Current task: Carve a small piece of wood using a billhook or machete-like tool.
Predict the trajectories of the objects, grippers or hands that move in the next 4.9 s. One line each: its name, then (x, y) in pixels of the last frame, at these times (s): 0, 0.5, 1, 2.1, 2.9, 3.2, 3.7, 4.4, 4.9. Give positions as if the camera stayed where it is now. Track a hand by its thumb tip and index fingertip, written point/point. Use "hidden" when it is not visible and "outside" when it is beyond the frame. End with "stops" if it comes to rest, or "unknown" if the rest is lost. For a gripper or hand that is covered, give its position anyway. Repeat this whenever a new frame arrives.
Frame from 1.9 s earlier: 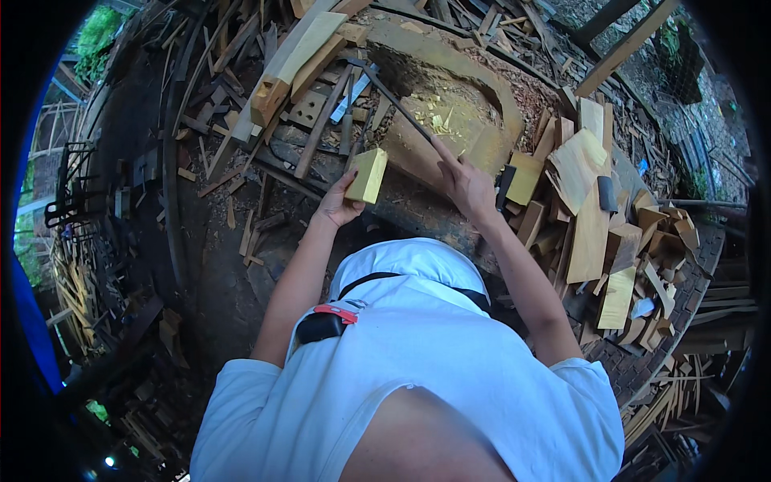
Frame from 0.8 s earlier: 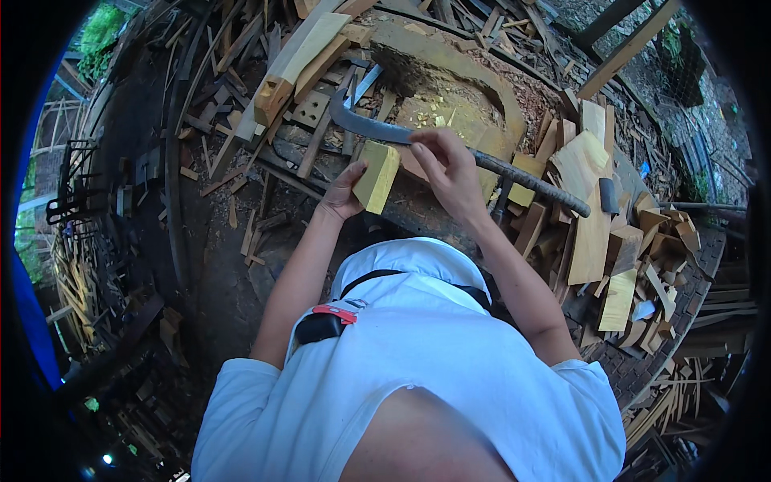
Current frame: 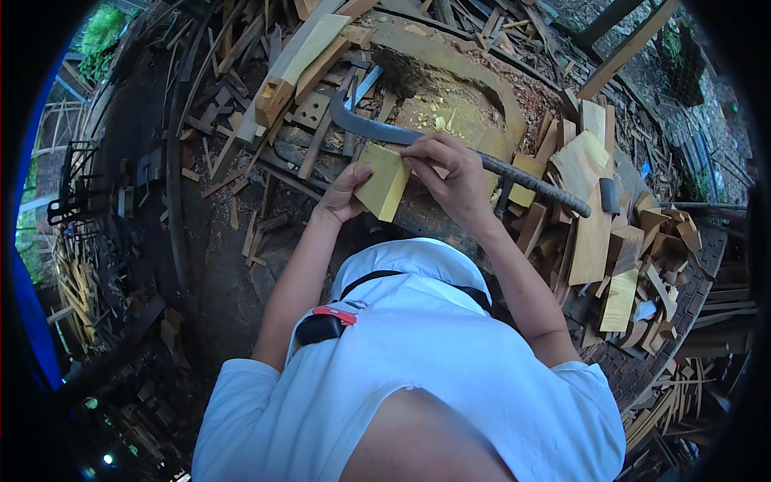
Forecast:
yellow wood block: (383, 181) (382, 178) (383, 175) (383, 152) (396, 146) (391, 145) (390, 173) (434, 186) (451, 217)
long-handled billhook: (477, 158) (477, 158) (477, 158) (435, 143) (436, 148) (445, 133) (441, 139) (463, 148) (463, 148)
tapered brown wood plank: (319, 66) (319, 66) (319, 66) (319, 66) (319, 66) (319, 66) (319, 66) (331, 65) (337, 66)
left hand: (368, 166)/(390, 157) (368, 164)/(387, 155) (351, 154)/(389, 164) (388, 159)/(381, 140) (398, 154)/(395, 140) (395, 152)/(390, 137) (390, 157)/(384, 147) (316, 100)/(316, 103) (336, 99)/(331, 103)
right hand: (410, 163)/(407, 149) (414, 163)/(414, 152) (402, 178)/(403, 153) (445, 167)/(447, 155) (448, 175)/(444, 154) (461, 151)/(449, 128) (442, 158)/(441, 129) (438, 191)/(447, 180) (454, 219)/(464, 214)

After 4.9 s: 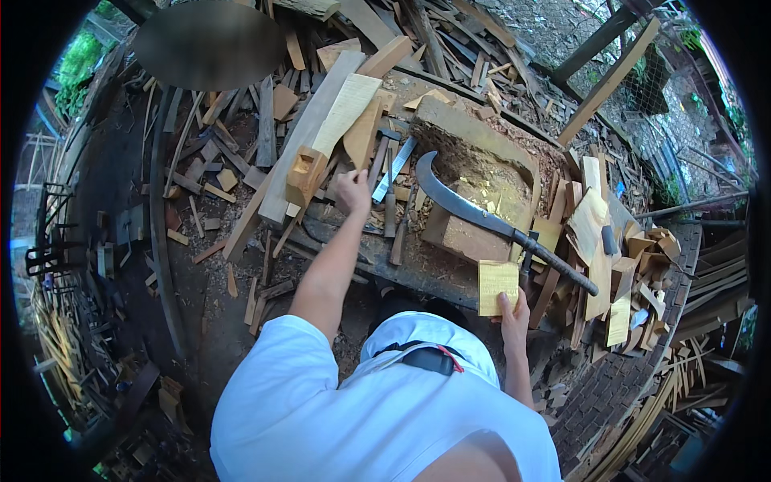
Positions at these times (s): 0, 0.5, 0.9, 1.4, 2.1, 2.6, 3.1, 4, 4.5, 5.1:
yellow wood block: (498, 288) (501, 286) (492, 286) (483, 255) (461, 233) (454, 232) (453, 228) (447, 231) stops
long-handled billhook: (496, 224) (496, 224) (496, 224) (496, 224) (496, 224) (496, 224) (498, 202) (488, 231) (483, 225) (486, 223)
tapered brown wood plank: (361, 135) (364, 145) (378, 140) (439, 261) (476, 200) stops
left hand: (360, 171)/(353, 175) (354, 162)/(360, 166) (347, 160)/(368, 165) (388, 298)/(391, 296) (439, 266)/(439, 265) (438, 261)/(439, 260) (450, 254)/(439, 253) (463, 249)/(430, 209) stops
right hand: (503, 291)/(506, 283) (508, 292)/(510, 283) (511, 285)/(497, 282) (503, 256)/(490, 251) (473, 244)/(486, 215) (469, 240)/(478, 212) (497, 232)/(502, 205) (499, 255)/(498, 234) (498, 249)/(495, 222) (498, 244)/(494, 217)

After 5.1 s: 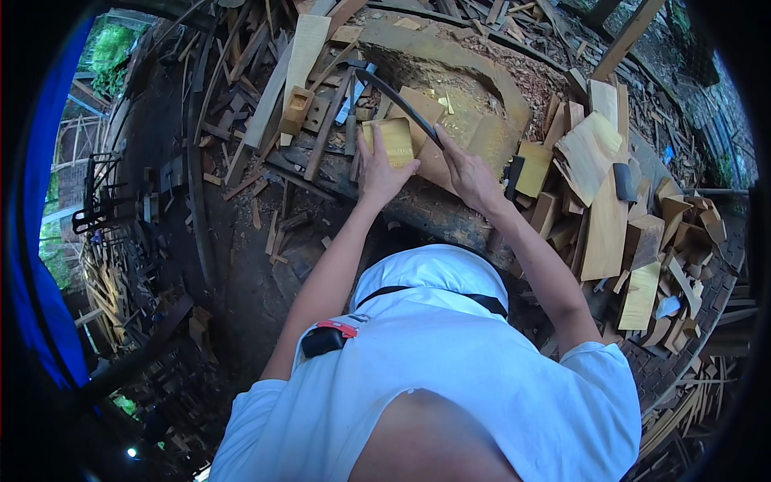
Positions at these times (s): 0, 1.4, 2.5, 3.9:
long-handled billhook: (430, 133) (460, 131) (439, 131) (434, 126)
left hand: (417, 163)/(371, 120) (406, 171)/(398, 111) (420, 163)/(386, 111) (394, 168)/(365, 117)
right hand: (445, 157)/(440, 126) (473, 160)/(471, 131) (450, 155)/(447, 123) (449, 151)/(445, 123)

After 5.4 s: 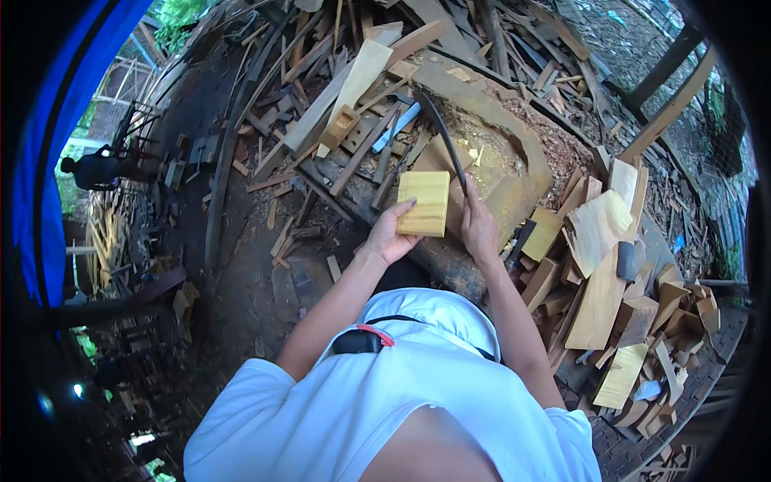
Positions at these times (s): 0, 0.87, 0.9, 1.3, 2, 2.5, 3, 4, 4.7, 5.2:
yellow wood block: (423, 202) (417, 174) (419, 174) (418, 174) (410, 171) (436, 193) (436, 193) (436, 193) (436, 193) (435, 175)
long-handled billhook: (458, 169) (493, 198) (502, 201) (596, 263) (601, 274) (604, 274) (604, 276) (604, 277) (606, 275) (605, 297)
left hand: (409, 200)/(420, 195) (421, 196)/(399, 155) (420, 199)/(399, 156) (415, 197)/(392, 153) (404, 190)/(388, 147) (500, 456)/(540, 406) outside outside (438, 179)/(449, 130) (430, 208)/(413, 140)
right hand: (466, 202)/(470, 175) (495, 220)/(502, 197) (500, 224)/(508, 201) (585, 279)/(600, 265) (594, 286)/(608, 269) (596, 284)/(612, 271) (595, 285)/(612, 272) (595, 285)/(611, 274) (596, 283)/(614, 273) (503, 271)/(512, 261)

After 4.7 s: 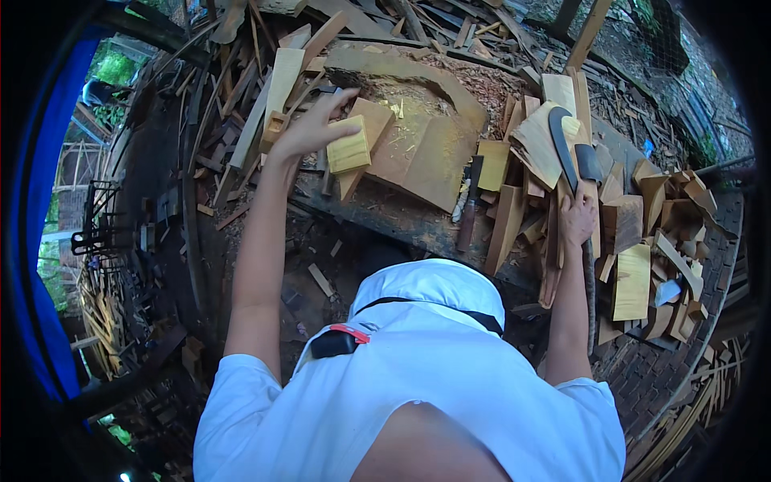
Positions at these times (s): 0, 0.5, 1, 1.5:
yellow wood block: (348, 145) (361, 138) (367, 143) (358, 138)
long-handled billhook: (573, 187) (580, 207) stops
wooden-handled chisel: (471, 199) (472, 195) (476, 196) (422, 154)
left hand: (358, 135)/(357, 91) (371, 173)/(337, 118) (368, 174)/(363, 124) (372, 166)/(339, 130)
right hand: (567, 198)/(581, 183) (467, 216)/(473, 204) (470, 216)/(480, 201) (436, 178)/(432, 152)

